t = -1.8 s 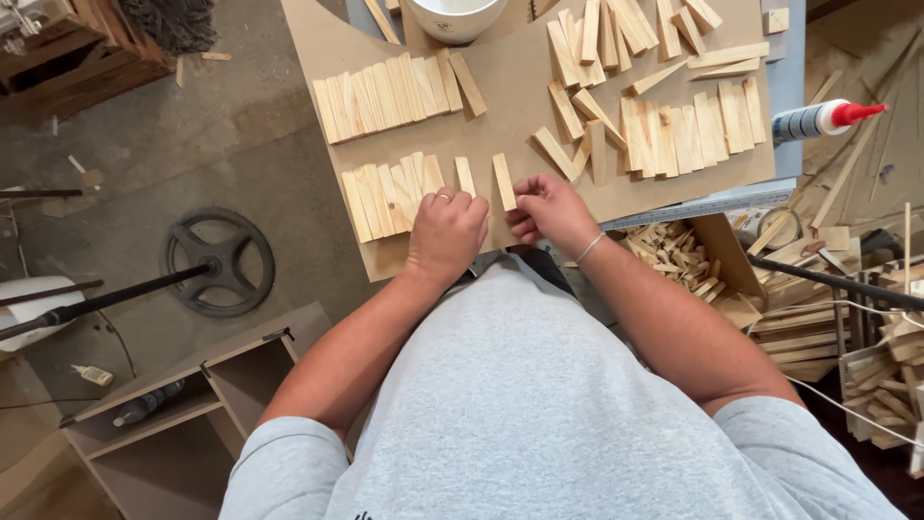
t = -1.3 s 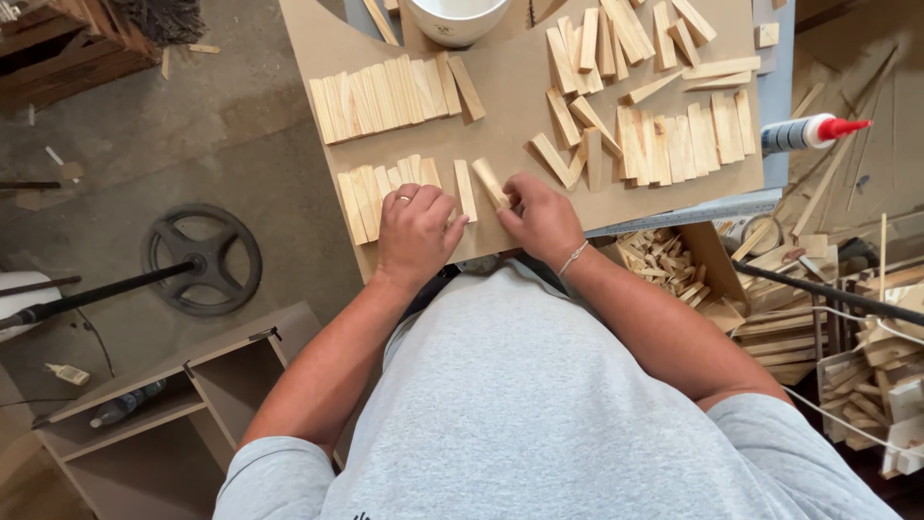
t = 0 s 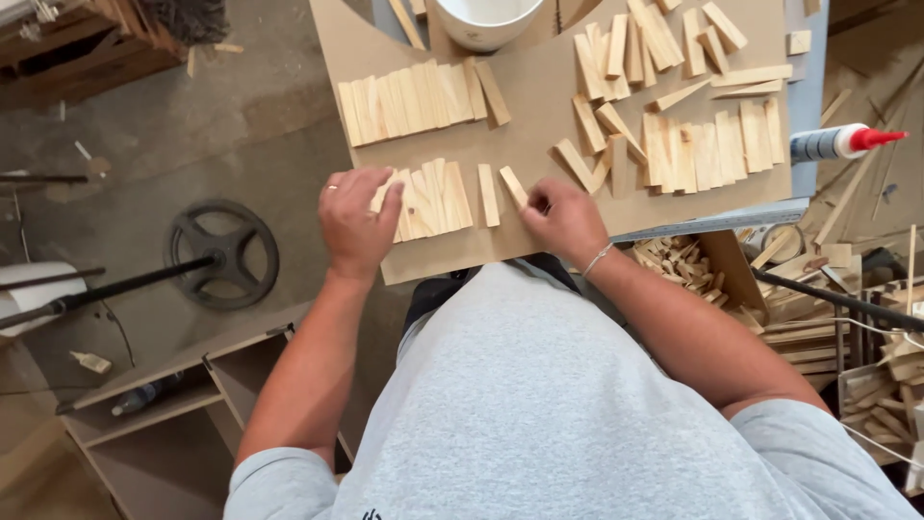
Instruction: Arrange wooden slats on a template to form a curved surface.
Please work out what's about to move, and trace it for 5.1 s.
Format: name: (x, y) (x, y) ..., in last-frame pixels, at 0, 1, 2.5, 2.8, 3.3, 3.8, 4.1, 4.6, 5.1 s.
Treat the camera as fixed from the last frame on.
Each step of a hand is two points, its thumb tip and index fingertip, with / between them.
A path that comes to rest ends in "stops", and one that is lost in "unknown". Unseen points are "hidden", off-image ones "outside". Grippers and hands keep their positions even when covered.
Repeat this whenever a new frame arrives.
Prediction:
pale wooden slat: (514, 186) (483, 192) hidden hidden hidden hidden hidden hidden hidden
pale wooden slat: (575, 163) (575, 163) (539, 203) (513, 165) (518, 177) (524, 189) (516, 173) (509, 179) (498, 181)
pale wooden slat: (601, 169) (601, 169) (595, 177) (594, 163) (569, 163) (547, 176) (539, 163) (521, 175) (509, 182)
pale wooden slat: (589, 123) (589, 123) (589, 123) (589, 123) (589, 123) (589, 119) (558, 142) (534, 176) (521, 178)
left hand: (398, 183)/(393, 175) (404, 231)/(399, 230) (527, 216)/(532, 203) (533, 205)/(532, 204) (558, 167)/(579, 144) (541, 157)/(538, 160) (501, 153)/(505, 142) (506, 227)/(510, 186) (490, 239)/(496, 180)
right hand: (523, 212)/(529, 205) (494, 229)/(493, 195) (626, 175)/(629, 150) (610, 180)/(627, 162) (585, 182)/(574, 179) (589, 153)/(600, 140) (561, 172)/(574, 172) (543, 211)/(539, 182) (529, 218)/(524, 190)

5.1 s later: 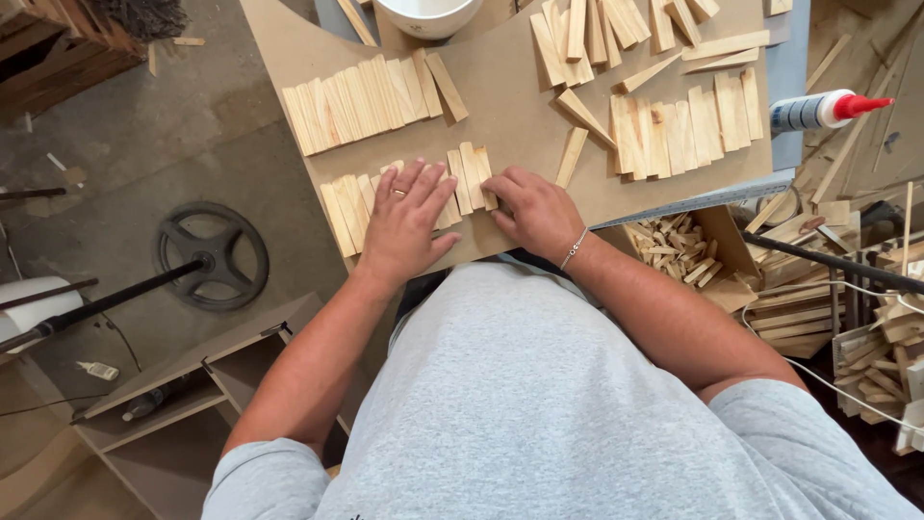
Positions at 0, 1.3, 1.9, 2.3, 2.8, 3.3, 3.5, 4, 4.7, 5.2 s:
pale wooden slat: (472, 175) (472, 175) (500, 158) (486, 171) (482, 179) (471, 183) stops
pale wooden slat: (485, 175) (484, 183) (511, 151) (506, 150) (506, 150) (506, 150) (503, 149) (504, 150) (490, 182) (486, 182)
left hand: (456, 242)/(455, 182) (470, 228)/(466, 200) (471, 231)/(466, 200) (471, 237)/(464, 203) (472, 231)/(465, 203) (474, 232)/(469, 198) (477, 226)/(471, 197) (476, 221)/(472, 196) (477, 221)/(472, 196) (482, 230)/(474, 197)
right hand: (496, 216)/(488, 188) (507, 212)/(496, 186) (512, 200)/(515, 156) (499, 191)/(520, 188) (483, 209)/(498, 196) (483, 205)/(482, 196) (511, 182)/(506, 171) (518, 170)/(523, 163) (493, 198)/(502, 197) (537, 171)/(539, 158)

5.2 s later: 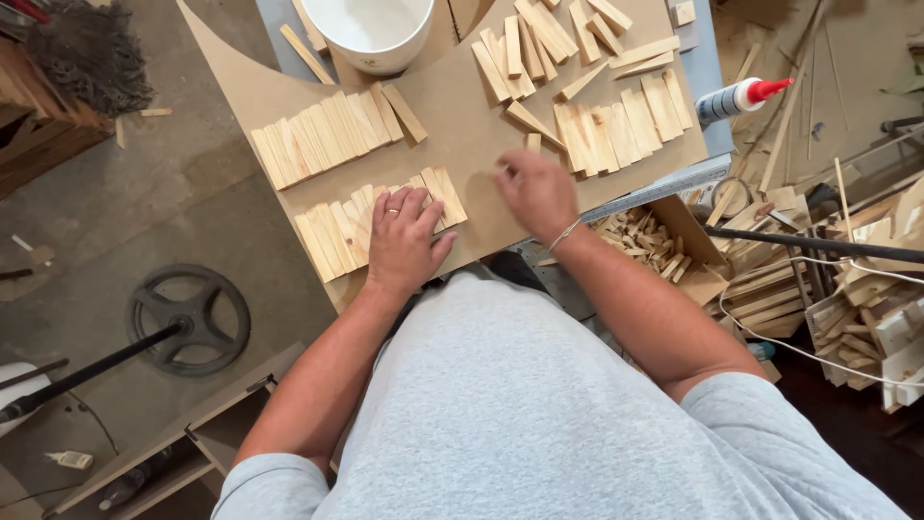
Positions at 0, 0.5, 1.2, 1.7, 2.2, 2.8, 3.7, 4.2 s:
tan wooden slat: (533, 144) (533, 144) (533, 144) (467, 156) (524, 147) (568, 140) stops
pale wooden slat: (536, 126) (501, 128) (497, 142) (507, 150) (538, 137) (557, 121) stops
small bunch of wooden slats: (497, 68) (497, 68) (497, 68) (497, 68) (497, 68) (497, 68) (496, 161) (488, 153)
left hand: (452, 237)/(441, 206) (468, 227)/(456, 203) (447, 207)/(443, 184) (489, 220)/(486, 220) (501, 188)/(501, 186) (539, 124)/(535, 117) (487, 152)/(493, 130) (504, 193)/(499, 167)
right hand: (496, 174)/(496, 163) (503, 133)/(511, 127) (530, 158)/(541, 143) (523, 187)/(539, 166) (535, 176)/(542, 176) (564, 130)/(567, 120) (520, 185)/(521, 167) (513, 182)/(511, 169)

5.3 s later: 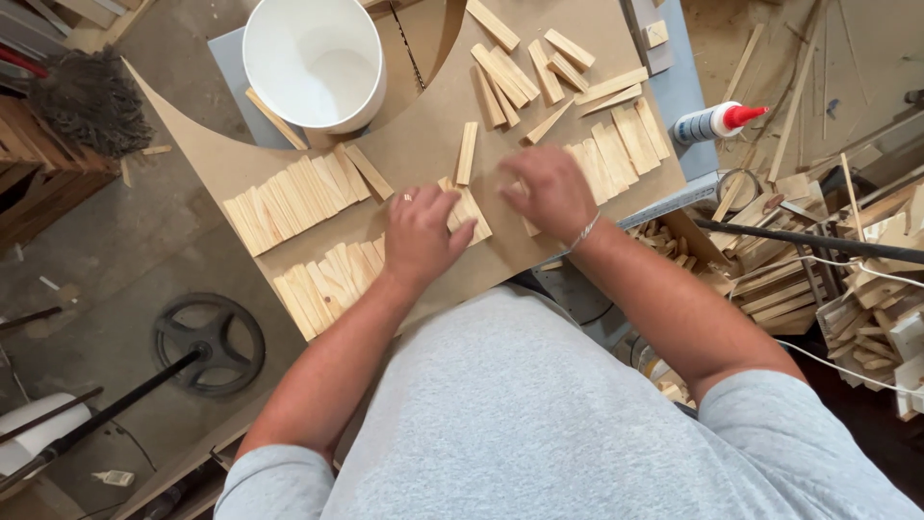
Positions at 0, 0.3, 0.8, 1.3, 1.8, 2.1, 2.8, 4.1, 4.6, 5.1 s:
pale wooden slat: (466, 153) (471, 132) (432, 114) (431, 100) (442, 106) (435, 94) stops
pale wooden slat: (489, 95) (488, 94) (472, 79) (451, 96) (453, 93) (447, 83) stops
pale wooden slat: (505, 101) hidden hidden hidden (503, 98) (492, 95) (488, 95) (472, 106) (461, 98) (461, 98)
pale wooden slat: (500, 75) (500, 75) (500, 75) (500, 75) (500, 75) (500, 75) (500, 75) (498, 66) (472, 92) (475, 80)
left hand: (475, 222)/(458, 201) (477, 162)/(458, 152) (433, 135)/(427, 136) (443, 134)/(432, 134) (459, 157)/(455, 119) (465, 143)/(459, 122) (467, 142)/(459, 125) (483, 139)/(480, 110) stops
right hand: (496, 189)/(499, 167) (485, 120)/(512, 111) (472, 126)/(475, 118) (465, 121)/(464, 116) (519, 124)/(525, 116) (497, 141)/(498, 130) (492, 126)/(507, 125) (508, 103)/(519, 81) (488, 107)/(491, 103) (485, 109)/(493, 102)

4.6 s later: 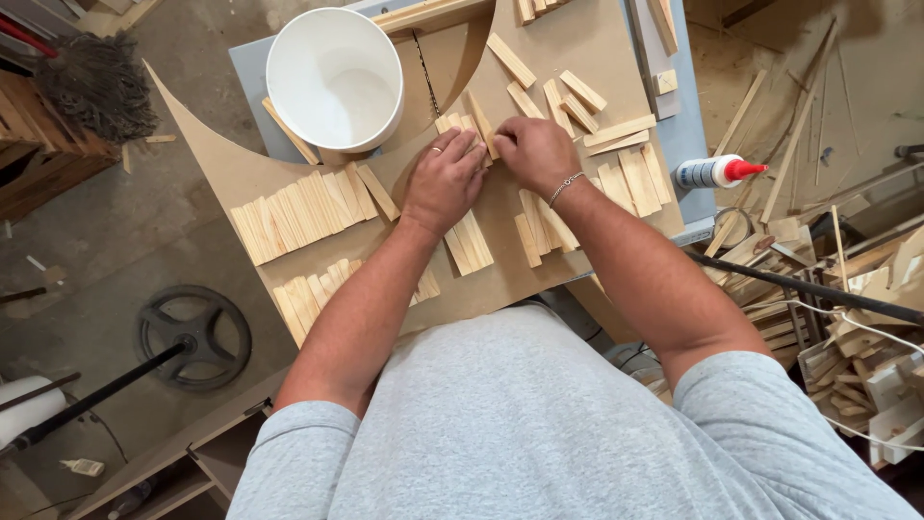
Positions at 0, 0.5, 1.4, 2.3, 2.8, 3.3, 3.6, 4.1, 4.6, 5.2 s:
pale wooden slat: hidden hidden hidden (544, 139) (491, 130) (481, 123) (481, 123) (481, 123) (481, 123) hidden
pale wooden slat: (524, 101) (524, 101) (524, 101) (524, 101) (524, 101) (525, 104) (513, 114) (490, 124) (498, 121) (498, 121)
pale wooden slat: (511, 61) (511, 61) (511, 61) (511, 61) (511, 61) (511, 61) (511, 61) (511, 61) (504, 69) (505, 117)
right hand: (497, 141)/(500, 137) (494, 143)/(502, 136) (504, 146)/(501, 140) (522, 176)/(532, 174) (503, 146)/(503, 144) (538, 125)/(542, 112) (525, 129)/(525, 121) (507, 132)/(501, 131) (521, 90)/(520, 86) (527, 131)/(525, 133)

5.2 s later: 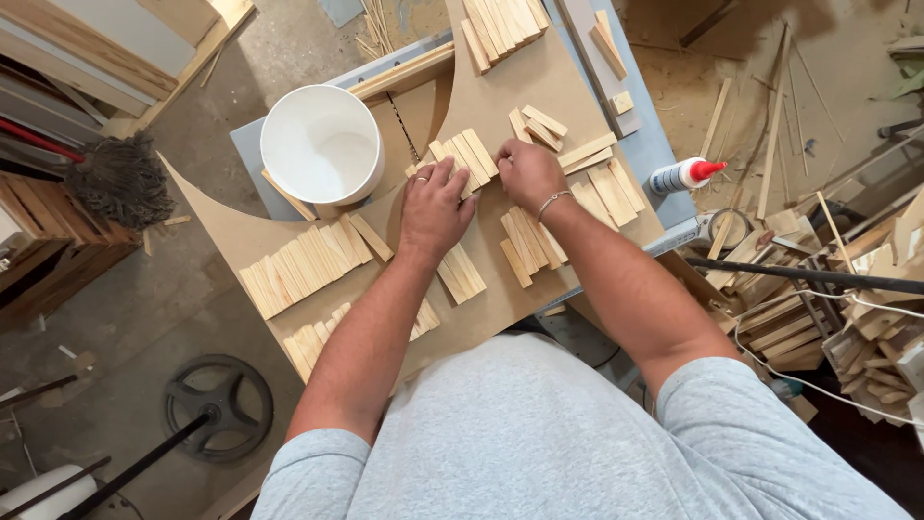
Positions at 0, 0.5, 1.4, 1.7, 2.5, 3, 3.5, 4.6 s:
pale wooden slat: (520, 127) (520, 127) (498, 137) (502, 138) (532, 68) hidden hidden hidden
tan wooden slat: (543, 136) (539, 133) (533, 130) (533, 130) (533, 130) (534, 131) (536, 131) (502, 145)
left hand: (473, 200)/(465, 172) (480, 197)/(467, 165) (496, 182)/(486, 162) (495, 182)/(484, 166) (494, 181)/(485, 165) (495, 182)/(485, 161) (502, 180)/(490, 158) (500, 179)/(491, 153)
right hand: (501, 161)/(500, 163) (559, 129)/(556, 126) (514, 159)/(516, 157) (513, 153)/(513, 150) (542, 104)/(544, 97) (527, 136)/(520, 129) (543, 146)/(546, 136) (513, 171)/(518, 155)

